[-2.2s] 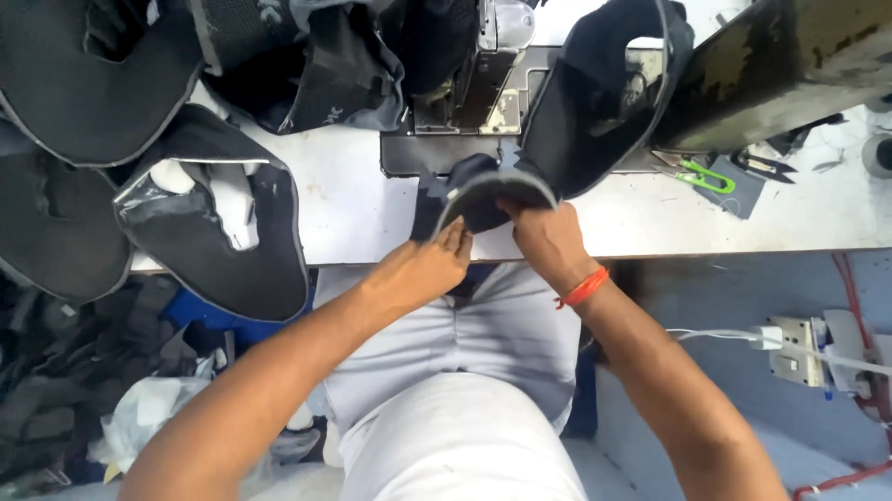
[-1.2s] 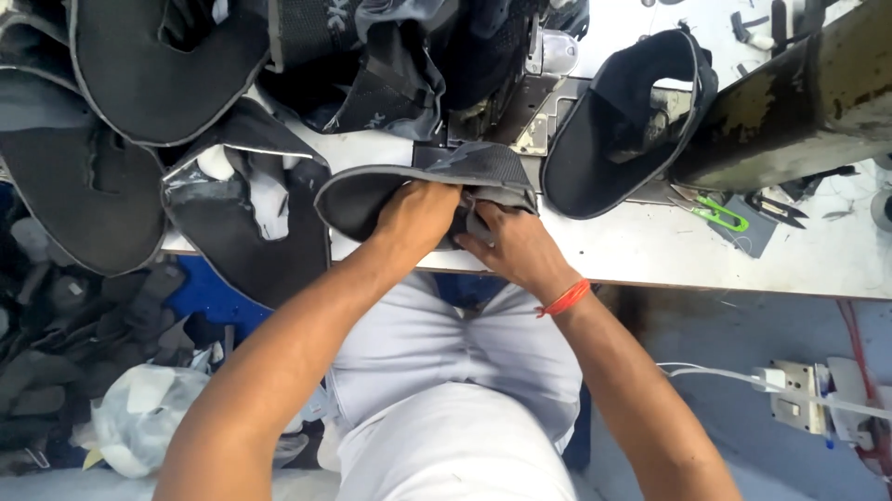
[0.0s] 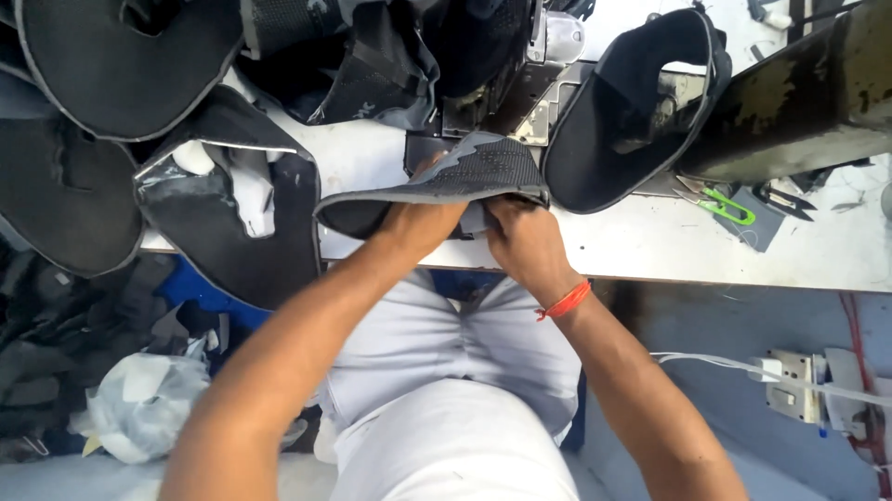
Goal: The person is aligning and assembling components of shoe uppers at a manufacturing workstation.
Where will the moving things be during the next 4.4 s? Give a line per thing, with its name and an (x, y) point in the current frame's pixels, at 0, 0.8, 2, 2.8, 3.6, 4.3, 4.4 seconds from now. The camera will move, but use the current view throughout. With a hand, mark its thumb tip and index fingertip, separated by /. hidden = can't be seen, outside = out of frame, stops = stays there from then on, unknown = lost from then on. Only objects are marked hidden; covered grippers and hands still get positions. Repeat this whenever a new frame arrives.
black knit shoe upper with grey trim: (446, 184) (454, 210) (491, 213) (503, 204) (502, 189) stops
left hand: (459, 187)/(471, 170) (435, 244)/(440, 209) (456, 240)/(462, 221) (437, 231)/(446, 202) (447, 235)/(460, 197) (452, 241)/(464, 207) (447, 242)/(461, 208)
right hand: (495, 230)/(490, 209) (466, 264)/(471, 233) (468, 268)/(446, 236) (500, 228)/(474, 201) (484, 206)/(474, 178) (487, 206)/(481, 192) (494, 213)/(476, 195)

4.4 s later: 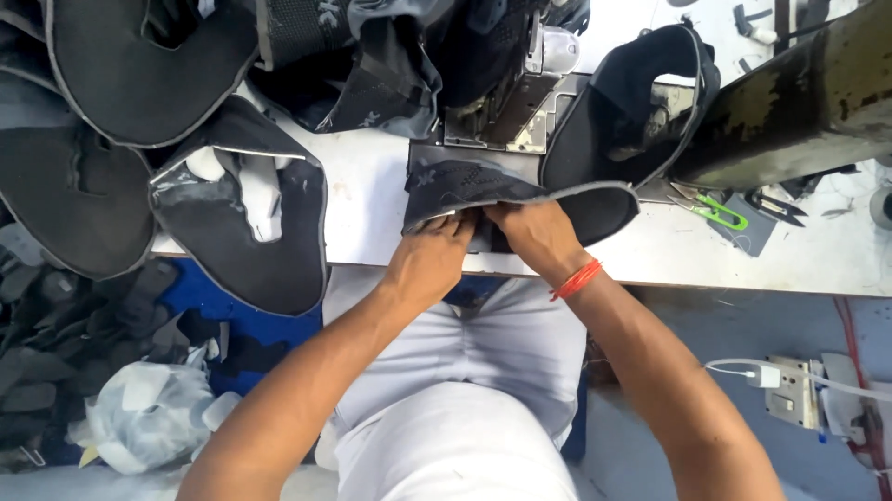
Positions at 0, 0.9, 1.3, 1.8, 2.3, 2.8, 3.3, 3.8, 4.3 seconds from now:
black knit shoe upper with grey trim: (509, 196) (506, 222) (523, 214) (559, 227) (617, 206) (651, 136) (649, 110) (632, 70) (632, 70)
black knit shoe upper with grey trim and white padding: (243, 209) (243, 209) (243, 209) (243, 209) (243, 209) (243, 209) (243, 209) (247, 264) (436, 252)
left hand: (453, 246)/(467, 213) (483, 294)/(479, 226) (477, 320)/(493, 254) (498, 319)/(499, 249) (446, 306)/(448, 259) (383, 285)/(383, 251) (192, 274)/(149, 255) (263, 327)/(255, 316) (423, 345)/(451, 302)
right hand: (500, 218)/(482, 200) (517, 280)/(490, 262) (518, 230)/(509, 214) (482, 268)/(471, 232) (652, 206)/(647, 199) (674, 173)/(711, 149) (690, 131)/(719, 129) (600, 152)/(623, 132) (488, 278)/(472, 204)

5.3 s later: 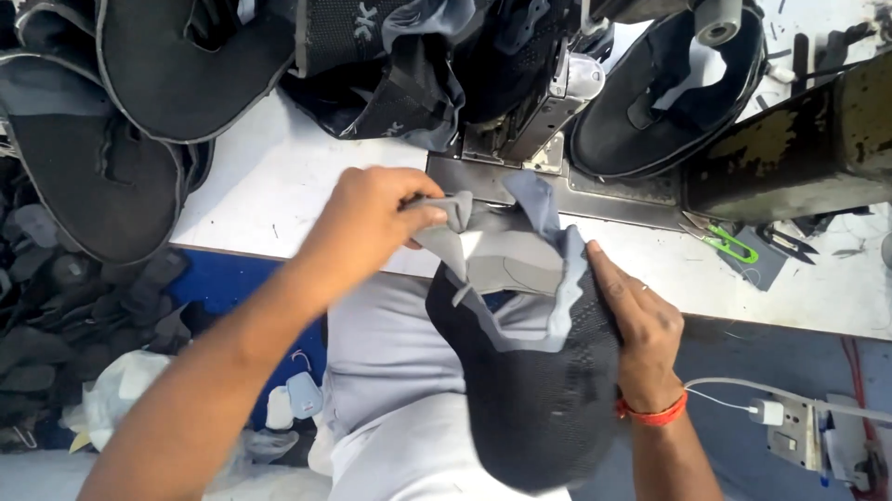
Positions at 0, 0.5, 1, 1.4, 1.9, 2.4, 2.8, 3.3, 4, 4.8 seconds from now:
black knit shoe upper with grey trim and white padding: (530, 341) (555, 350) (547, 352) (541, 359) (554, 366) (552, 368) (557, 370) (521, 230) (486, 204) (511, 228)
left hand: (437, 214)/(431, 187) (482, 226)/(456, 173) (442, 233)/(451, 208) (461, 202)/(464, 191) (501, 195)/(516, 150) (521, 220)/(544, 215) (465, 223)/(530, 200) (493, 433)/(511, 469) (471, 251)/(476, 218) (482, 276)/(481, 264)
right hand: (595, 291)/(591, 243) (605, 289)/(617, 247) (619, 300)/(616, 258) (604, 321)/(597, 276) (604, 299)/(607, 258) (590, 303)/(581, 252) (581, 303)/(569, 251) (569, 241)/(570, 200) (515, 266)/(517, 271) (521, 251)/(525, 241)

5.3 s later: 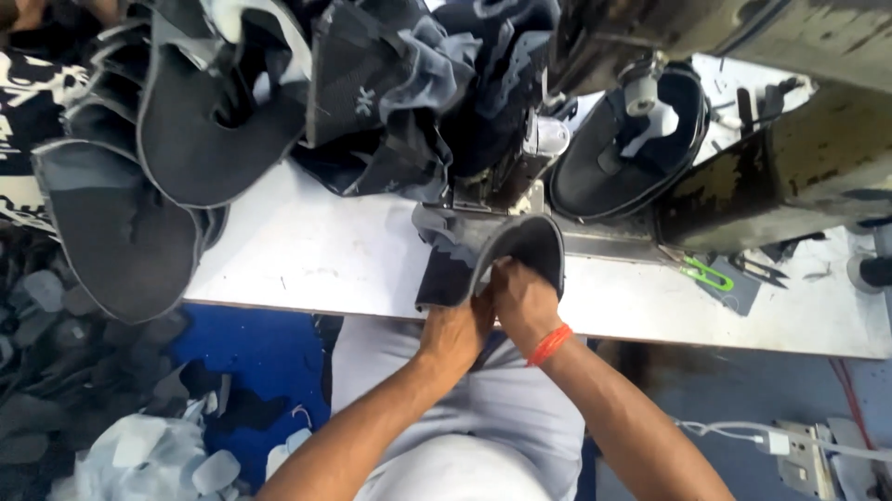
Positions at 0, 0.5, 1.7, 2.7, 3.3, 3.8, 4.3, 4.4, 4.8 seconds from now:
black knit shoe upper with grey trim and white padding: (488, 255) (515, 218) (499, 263) (541, 268) (510, 270) (490, 250) (489, 252) (492, 243) (498, 261)
left hand: (489, 306)/(487, 292) (497, 302)/(498, 271) (495, 289)/(498, 256) (505, 295)/(504, 291) (469, 286)/(472, 282) (471, 295)/(487, 265) (475, 277)/(486, 255) (479, 273)/(488, 248) (489, 260)/(500, 233)
right hand: (500, 287)/(498, 273) (507, 253)/(503, 247) (513, 279)/(498, 256) (510, 327)/(502, 304) (496, 315)/(501, 272) (497, 302)/(493, 277) (502, 304)/(496, 268) (504, 290)/(497, 270) (509, 290)/(506, 268)

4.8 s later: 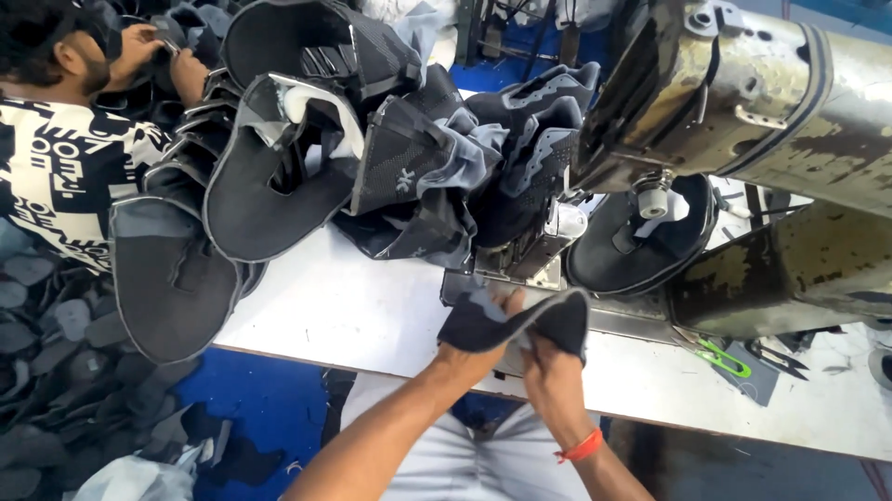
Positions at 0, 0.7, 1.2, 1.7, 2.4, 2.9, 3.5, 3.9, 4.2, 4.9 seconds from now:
black knit shoe upper with grey trim and white padding: (513, 320) (503, 333) (514, 302) (506, 352) (518, 343) (533, 341) (469, 315) (478, 338) (484, 328) (476, 335)
left hand: (505, 318)/(517, 294) (492, 332)/(497, 327) (495, 332)/(500, 313) (499, 359)/(520, 347) (502, 381)/(536, 346) (508, 407)/(525, 386) (478, 328)/(489, 309) (483, 344)/(499, 314) (493, 329)/(502, 308) (475, 336)/(477, 307)
right hand: (522, 349)/(520, 327) (508, 367)/(506, 332) (515, 349)/(511, 325) (520, 380)/(506, 335) (536, 362)/(523, 333) (489, 373)/(494, 345) (507, 341)/(516, 337) (508, 363)/(496, 338) (522, 355)/(514, 333) (506, 355)/(502, 331)

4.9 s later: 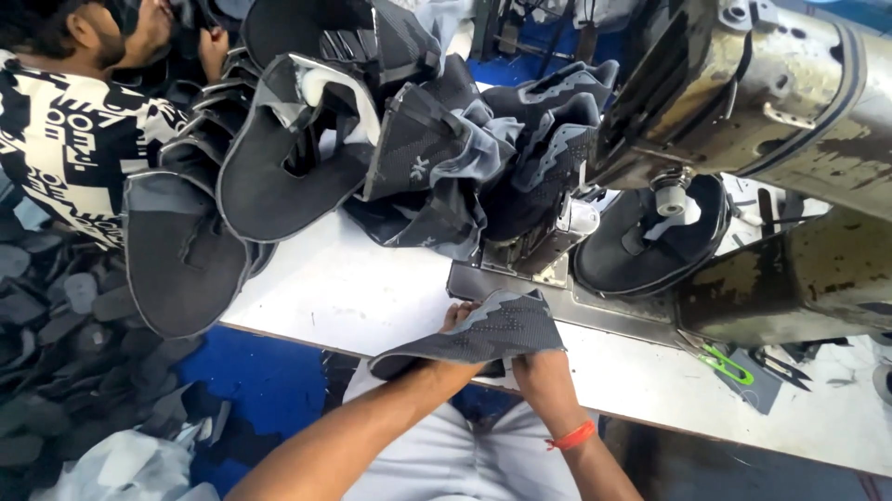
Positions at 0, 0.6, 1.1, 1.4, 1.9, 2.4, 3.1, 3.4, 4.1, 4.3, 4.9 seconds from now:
black knit shoe upper with grey trim and white padding: (485, 334) (483, 319) (470, 330) (470, 345) (470, 313) (471, 323) (506, 321) stops
left hand: (484, 336)/(487, 307) (488, 325)/(499, 308) (464, 343)/(469, 318) (449, 353)/(465, 322) (451, 338)/(457, 317) (457, 375)/(462, 358) (495, 350)/(479, 304) (465, 337)/(459, 329) (459, 348)/(454, 345) (464, 331)/(468, 319) (456, 333)/(454, 328)
right hand: (515, 355)/(511, 330) (518, 363)/(516, 342) (501, 370)/(499, 351) (481, 390)/(510, 387) (475, 378)/(489, 340) (476, 363)/(470, 349) (488, 410)/(481, 398) (513, 336)/(498, 310) (492, 328)/(497, 298) (496, 321)/(498, 292) (502, 319)/(497, 297)

